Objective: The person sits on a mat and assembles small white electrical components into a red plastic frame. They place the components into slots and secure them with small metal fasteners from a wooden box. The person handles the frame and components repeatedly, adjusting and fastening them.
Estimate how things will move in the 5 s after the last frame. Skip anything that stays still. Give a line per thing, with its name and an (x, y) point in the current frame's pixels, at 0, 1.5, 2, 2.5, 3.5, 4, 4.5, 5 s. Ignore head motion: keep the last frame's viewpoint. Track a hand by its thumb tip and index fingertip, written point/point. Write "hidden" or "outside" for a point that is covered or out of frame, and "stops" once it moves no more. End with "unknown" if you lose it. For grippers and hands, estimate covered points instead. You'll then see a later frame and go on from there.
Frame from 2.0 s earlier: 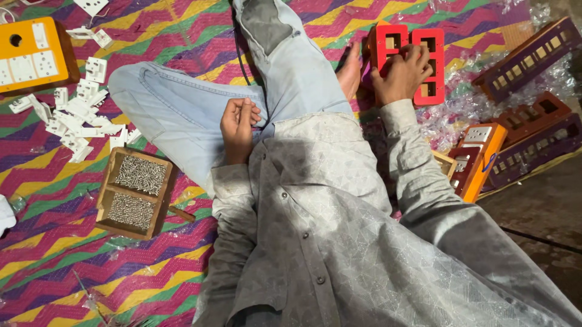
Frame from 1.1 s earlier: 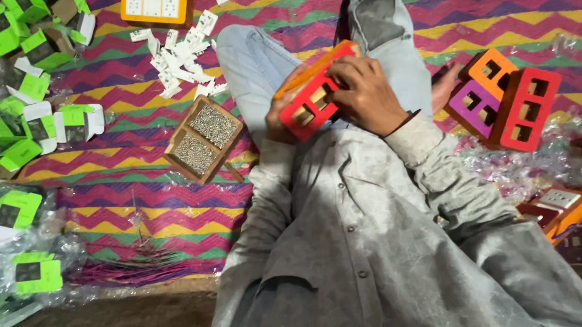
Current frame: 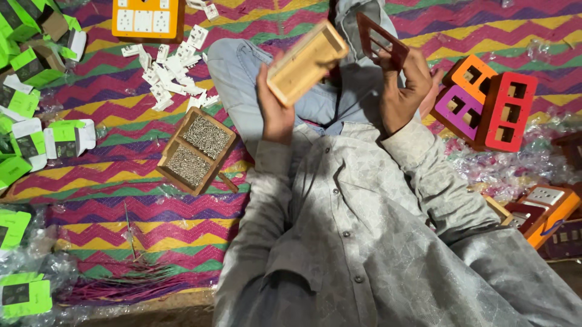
red three-slot faceplate: (382, 42) (337, 70) (344, 66) (348, 61) (340, 64) (334, 66) (340, 64) (338, 97)
open wooden box base with orange sides: (306, 63) (289, 43) stops
two-compartment wooden tray of screws: (197, 151) (182, 156) (196, 166) (191, 177) stops
left hand: (260, 65)/(280, 50) (319, 77)/(328, 67) (337, 88)/(347, 77) (320, 83)/(333, 75) (307, 82)/(325, 76) (287, 87)/(309, 81) (287, 87)/(308, 82) (289, 100)/(307, 92)
right hand: (384, 55)/(383, 52) (201, 129)/(190, 107) (219, 145)/(190, 129) unknown

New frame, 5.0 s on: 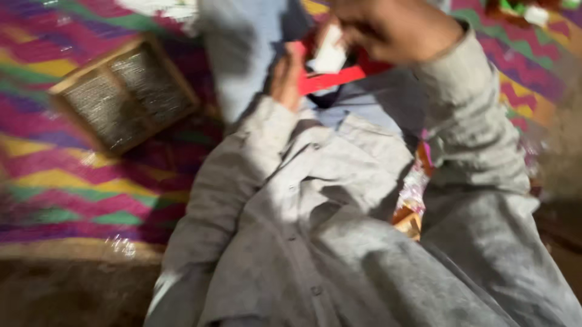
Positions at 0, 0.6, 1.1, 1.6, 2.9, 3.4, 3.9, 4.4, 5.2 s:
red three-slot faceplate: (341, 71) (345, 52) (355, 46) (342, 58) (331, 49) (333, 50) (327, 43) (323, 45) (328, 40)
white socket module: (328, 50) (319, 58) (329, 45) (316, 59) (299, 56) (302, 54) (296, 47) stops
left hand: (288, 47)/(306, 45) (318, 49)/(323, 26) (331, 41)/(336, 18) (315, 55)/(322, 32) (299, 48)/(306, 22) (299, 43)/(309, 18) (296, 37)/(305, 11) (289, 39)/(294, 18) (286, 37)/(298, 15)
right hand: (344, 50)/(325, 47) (332, 47)/(326, 38) (169, 95)/(162, 88) (153, 99)/(152, 96) (317, 50)/(315, 41) (313, 51)/(313, 42) (309, 45)/(311, 37) (330, 45)/(328, 38) (316, 62)/(319, 50)

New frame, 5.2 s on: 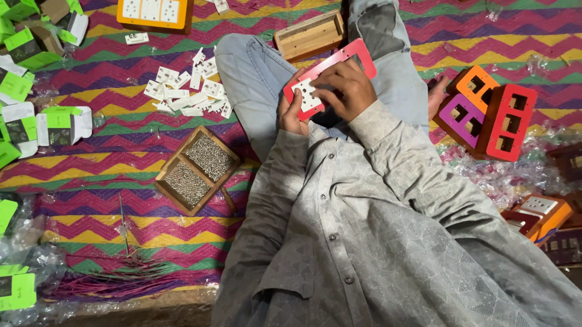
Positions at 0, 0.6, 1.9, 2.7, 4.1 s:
red three-slot faceplate: (329, 76) (340, 65) (318, 76) (316, 73) (327, 78)
white socket module: (306, 94) hidden (295, 89) (296, 86) (308, 92)
left hand: (296, 89)/(301, 70) (330, 96)/(334, 76) (288, 84)/(289, 69) (288, 79)/(288, 64) (301, 88)/(302, 74)
right hand: (319, 94)/(317, 85) (348, 84)/(330, 83) (326, 94)/(319, 84) (325, 89)/(322, 79) (326, 91)/(324, 87)

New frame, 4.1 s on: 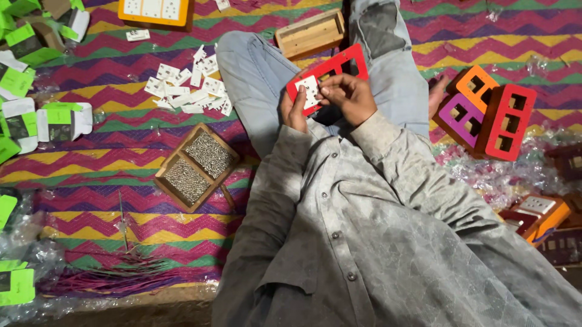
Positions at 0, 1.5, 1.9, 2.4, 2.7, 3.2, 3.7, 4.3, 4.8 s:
red three-slot faceplate: (327, 78) (312, 64) (316, 64) (317, 64) (317, 64) (317, 65) (319, 66) (319, 67) (331, 76)
white socket module: (308, 92) (292, 84) (295, 85) (296, 85) (297, 85) (295, 85) (297, 85) (298, 85) (311, 90)
left hand: (301, 87)/(302, 74) (280, 83)/(283, 66) (282, 82)/(286, 65) (284, 83)/(288, 68) (284, 82)/(289, 65) (283, 82)/(289, 65) (286, 82)/(290, 67) (286, 82)/(290, 69) (303, 86)/(306, 71)
right hand: (326, 91)/(324, 86) (303, 109)/(300, 108) (302, 108)/(296, 106) (304, 112)/(294, 109) (313, 114)/(297, 113) (309, 115)/(298, 112) (304, 109)/(299, 106) (327, 119)/(324, 115) (338, 91)/(332, 90)

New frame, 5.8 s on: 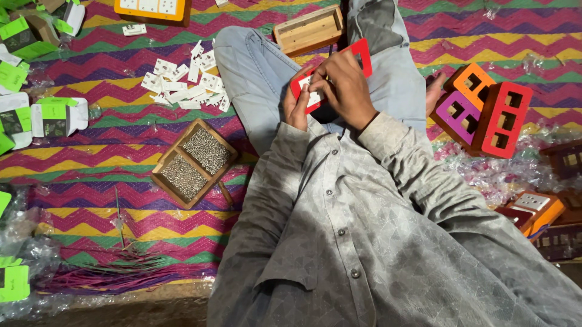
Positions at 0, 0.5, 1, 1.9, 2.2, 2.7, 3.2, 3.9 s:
red three-slot faceplate: (331, 75) (331, 75) (324, 74) (324, 80) (322, 72) (336, 57) (354, 59) (285, 82)
white socket module: (310, 91) (309, 92) (308, 89) (306, 91) (296, 89) (306, 71) (326, 79) (289, 120)
left hand: (305, 85)/(308, 70) (306, 86)/(308, 69) (303, 83)/(306, 64) (294, 83)/(299, 69) (284, 82)/(276, 68) (326, 90)/(300, 61) (348, 89)/(311, 64) (281, 130)/(287, 109)
right hand: (311, 83)/(319, 79) (306, 82)/(319, 72) (304, 78)/(327, 50) (310, 76)/(335, 43) (349, 45)/(343, 54) (366, 32)/(355, 45) (381, 24)/(371, 32) (279, 109)/(273, 103)

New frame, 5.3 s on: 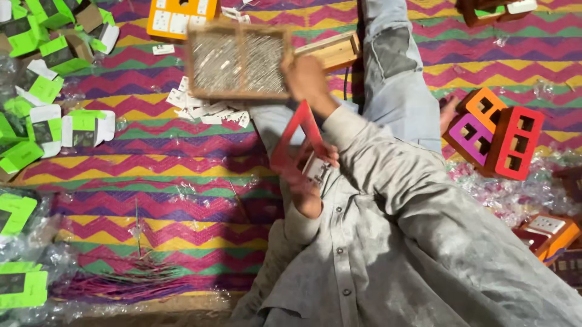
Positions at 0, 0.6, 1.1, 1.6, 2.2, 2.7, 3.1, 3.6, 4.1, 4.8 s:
red three-slot faceplate: (302, 148) (306, 124) (302, 136) (295, 122) (293, 119) (293, 118) (293, 119) (292, 115) (293, 115) (297, 99)
open wooden box base with orange sides: (329, 53) (329, 53) (329, 53) (329, 53) (332, 69) (313, 13) (328, 24) stops
two-compartment wooden tray of screws: (239, 63) (283, 39) (316, 21) (317, 28) (318, 37) (318, 37) (324, 37) (326, 53) stops
white socket module: (316, 169) (316, 152) (314, 159) (310, 149) (309, 145) (309, 143) (308, 144) (307, 140) (308, 141) (310, 126)
left hand: (306, 186)/(302, 129) (303, 156)/(316, 130) (312, 162)/(309, 157) (287, 152)/(317, 139) (283, 146)/(320, 135) (283, 145)/(317, 134) (283, 146)/(314, 134) (282, 140)/(316, 131) (282, 140)/(317, 131) (286, 125)/(318, 112)

